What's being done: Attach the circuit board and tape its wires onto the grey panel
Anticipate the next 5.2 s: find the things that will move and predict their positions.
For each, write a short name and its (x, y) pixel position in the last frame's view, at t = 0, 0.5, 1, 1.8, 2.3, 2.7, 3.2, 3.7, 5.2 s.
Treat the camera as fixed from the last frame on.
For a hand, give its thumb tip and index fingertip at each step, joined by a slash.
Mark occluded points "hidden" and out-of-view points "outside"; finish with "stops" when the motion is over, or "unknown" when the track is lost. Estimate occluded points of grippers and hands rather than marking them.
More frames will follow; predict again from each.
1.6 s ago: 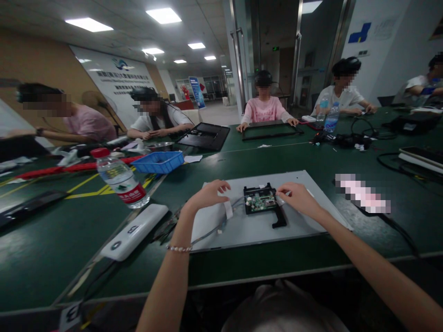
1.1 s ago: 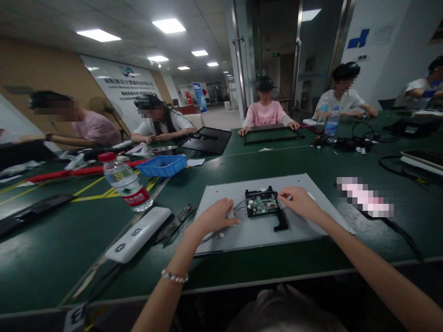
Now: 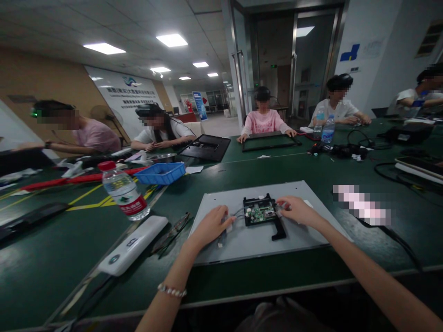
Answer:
long white tape strip: (229, 225) (228, 226) (227, 227) (226, 224) (217, 221) stops
short white tape strip: (278, 210) (279, 212) (293, 207) (301, 204) stops
left hand: (234, 218)/(229, 218) (233, 219)/(229, 219) (232, 220)/(228, 219) (226, 215)/(228, 212) (214, 210)/(218, 212) (222, 203)/(224, 195) (261, 207)/(257, 199) stops
right hand: (281, 212)/(276, 204) (282, 212)/(277, 212) (294, 202)/(291, 204) (258, 205)/(253, 199) (259, 199)/(256, 200) (260, 197)/(259, 199) (264, 186)/(262, 189) (273, 190)/(268, 191) (258, 199)/(255, 201)

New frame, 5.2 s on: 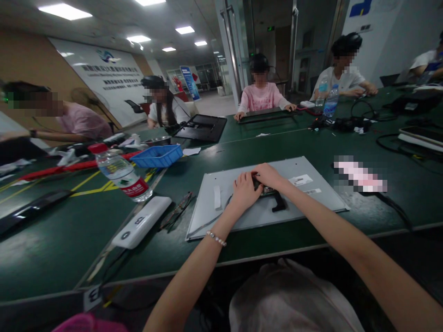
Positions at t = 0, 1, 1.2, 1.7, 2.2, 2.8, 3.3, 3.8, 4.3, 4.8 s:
short white tape strip: (298, 180) (298, 180) (293, 180) (294, 180) (292, 180) (281, 184) stops
left hand: (260, 185)/(253, 176) (267, 185)/(263, 173) (271, 188)/(270, 178) (273, 190)/(273, 182) (270, 186)/(271, 181) (266, 185)/(272, 180) (274, 191)/(280, 187) (274, 192)/(279, 186) (225, 183)/(225, 173) (216, 186)/(218, 188)
right hand: (255, 176)/(252, 178) (301, 177)/(299, 173) (301, 183)/(297, 179) (302, 177)/(298, 175) (296, 181)/(291, 177) (285, 182)/(282, 183) (280, 185)/(277, 186) (280, 186)/(278, 185) (283, 182)/(278, 182) (285, 183)/(279, 185)

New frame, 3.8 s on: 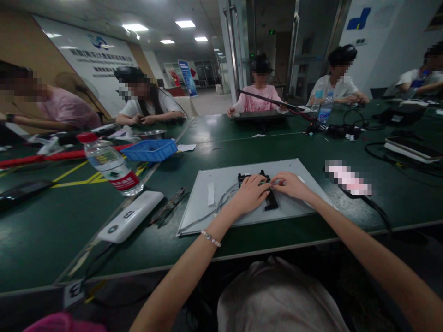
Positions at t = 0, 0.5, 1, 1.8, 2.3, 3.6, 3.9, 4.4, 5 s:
long white tape strip: (211, 194) (211, 194) (211, 192) (222, 199) (224, 199) (220, 194) (213, 185) (212, 191) (211, 188)
short white tape strip: (274, 185) (274, 185) (273, 183) (273, 186) (273, 186) (273, 185) (274, 184) (284, 179) (283, 179)
left hand: (268, 191)/(273, 186) (220, 181)/(221, 171) (211, 184)/(213, 185) (217, 195)/(218, 187) (222, 206)/(224, 195) (221, 204)/(224, 202) (213, 195)/(217, 192) (216, 202)/(217, 196) (221, 205)/(224, 199)
right hand: (274, 187)/(272, 185) (277, 183)/(272, 182) (279, 183)/(273, 185) (230, 228)/(225, 208) (230, 238)/(224, 213) (276, 187)/(271, 182) (276, 187)/(272, 184) (288, 177)/(287, 174) (245, 179)/(244, 172)

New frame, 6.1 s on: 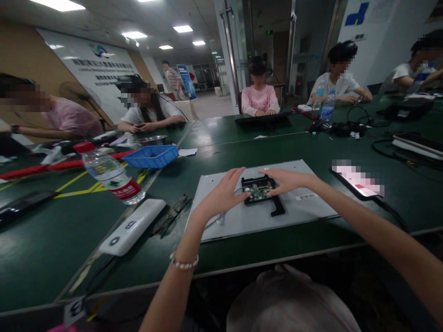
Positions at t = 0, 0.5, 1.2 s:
left hand: (248, 195)/(246, 171) (252, 205)/(248, 175) (252, 205)/(248, 174)
right hand: (270, 196)/(258, 171) (271, 176)/(266, 168) (260, 172)/(257, 173)

